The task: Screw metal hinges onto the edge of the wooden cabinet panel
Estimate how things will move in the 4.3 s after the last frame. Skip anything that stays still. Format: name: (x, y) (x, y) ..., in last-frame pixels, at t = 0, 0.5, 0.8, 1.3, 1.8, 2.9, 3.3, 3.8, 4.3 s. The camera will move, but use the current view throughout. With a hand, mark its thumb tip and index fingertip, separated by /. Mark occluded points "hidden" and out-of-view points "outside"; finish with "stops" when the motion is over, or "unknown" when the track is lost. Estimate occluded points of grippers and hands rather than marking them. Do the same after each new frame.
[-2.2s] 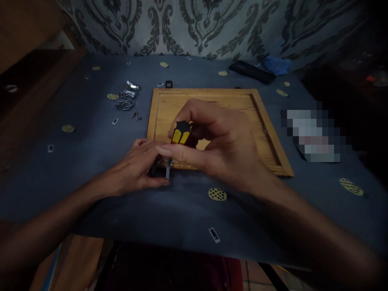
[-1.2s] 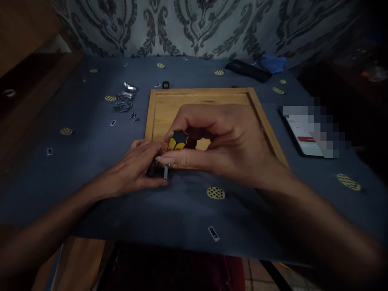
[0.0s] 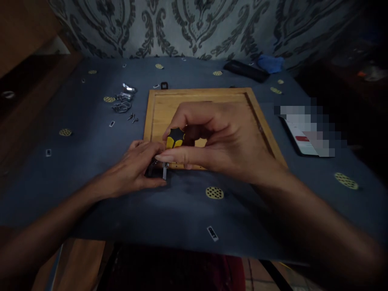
yellow and black screwdriver: (175, 141) (170, 141) (170, 140) (179, 126) (177, 129) (174, 137) (173, 141) (172, 140) (170, 141)
right hand: (148, 159)/(182, 151) (146, 145)/(186, 150) (144, 143)/(183, 148) (155, 126)/(187, 134) (148, 131)/(183, 136) (141, 155)/(167, 145) (151, 154)/(169, 155) (146, 157)/(175, 155) (145, 154)/(177, 153)

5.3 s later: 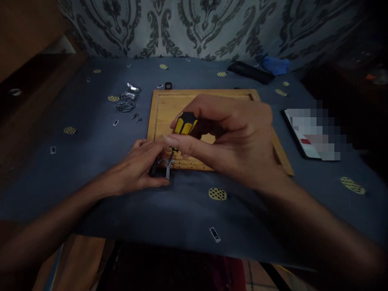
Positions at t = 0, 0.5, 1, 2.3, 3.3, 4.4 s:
yellow and black screwdriver: (183, 129) (178, 133) hidden (184, 129) (177, 136) (179, 138)
right hand: (153, 134)/(182, 145) (153, 145)/(180, 148) unknown

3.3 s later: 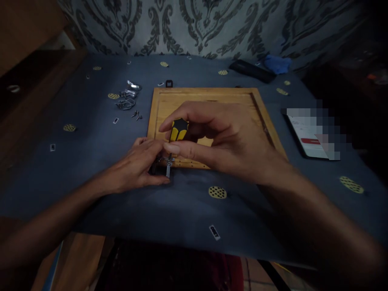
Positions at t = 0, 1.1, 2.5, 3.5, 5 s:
yellow and black screwdriver: (178, 133) (180, 136) (171, 137) (179, 122) (179, 134)
left hand: (170, 175)/(172, 156) (172, 175)/(172, 156) (165, 174)/(165, 161) (171, 179)/(170, 153) (170, 177)/(173, 152)
right hand: (154, 150)/(168, 143) (151, 147)/(181, 147) (163, 151)/(166, 147) (161, 126)/(190, 136) (161, 144)/(170, 141)

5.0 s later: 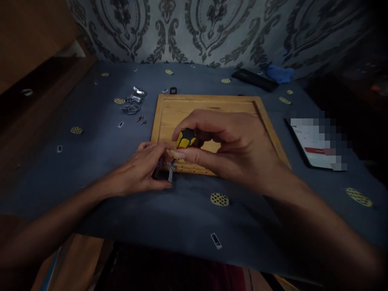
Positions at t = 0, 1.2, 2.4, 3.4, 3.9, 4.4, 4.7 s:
yellow and black screwdriver: (184, 141) (189, 134) (186, 152) (186, 146) (183, 146) (195, 125) (191, 131)
left hand: (173, 182)/(176, 157) (173, 183)/(177, 154) (175, 184)/(170, 166) (174, 184)/(175, 161) (174, 184)/(176, 160) (174, 183)/(175, 156) (173, 183)/(174, 157)
right hand: (167, 150)/(174, 148) (172, 139)/(183, 139) (171, 161)/(174, 164) (169, 156)/(183, 159) (161, 157)/(180, 155) (170, 133)/(192, 142) (163, 143)/(193, 146)

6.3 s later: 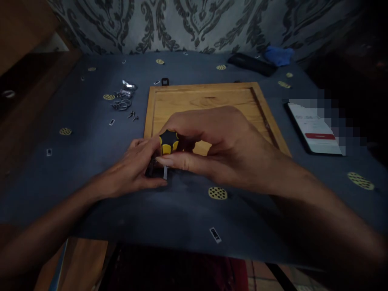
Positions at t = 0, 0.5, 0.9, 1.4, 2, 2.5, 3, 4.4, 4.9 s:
yellow and black screwdriver: (168, 145) (171, 145) (173, 147) (185, 123) (176, 134) (174, 135) (177, 129) (169, 136) (177, 120)
left hand: (167, 178)/(167, 160) (168, 179)/(165, 164) (166, 176)/(165, 159) (168, 177)/(165, 158) (168, 177)/(168, 156) (168, 179)/(170, 153) (168, 179)/(170, 151) (168, 180)/(171, 152) (169, 181)/(168, 155)
right hand: (154, 160)/(168, 165) (150, 160)/(175, 161) (160, 157)/(170, 166) (152, 139)/(168, 143) (144, 148)/(172, 153) (158, 146)/(167, 152) (154, 141)/(173, 145) (148, 151)/(165, 149) (148, 136)/(178, 137)

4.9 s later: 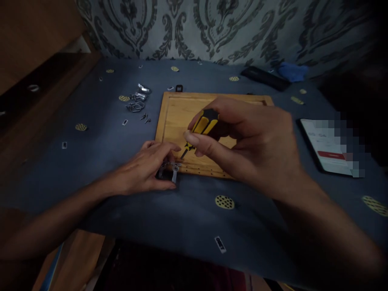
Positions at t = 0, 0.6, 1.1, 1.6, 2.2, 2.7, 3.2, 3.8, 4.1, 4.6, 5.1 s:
yellow and black screwdriver: (201, 128) (197, 131) (197, 131) (193, 135) (190, 143) (197, 134) (191, 140) (185, 144) (189, 144) (191, 146) (195, 142)
right hand: (173, 140)/(198, 143) (171, 141)/(193, 145) (170, 143)/(191, 146) (168, 145)/(186, 149) (171, 150)/(181, 151) (170, 148)/(189, 150) (170, 151)/(185, 151) (173, 156)/(164, 142) (167, 159)/(190, 156) (172, 157)/(182, 154) (166, 152)/(175, 146)

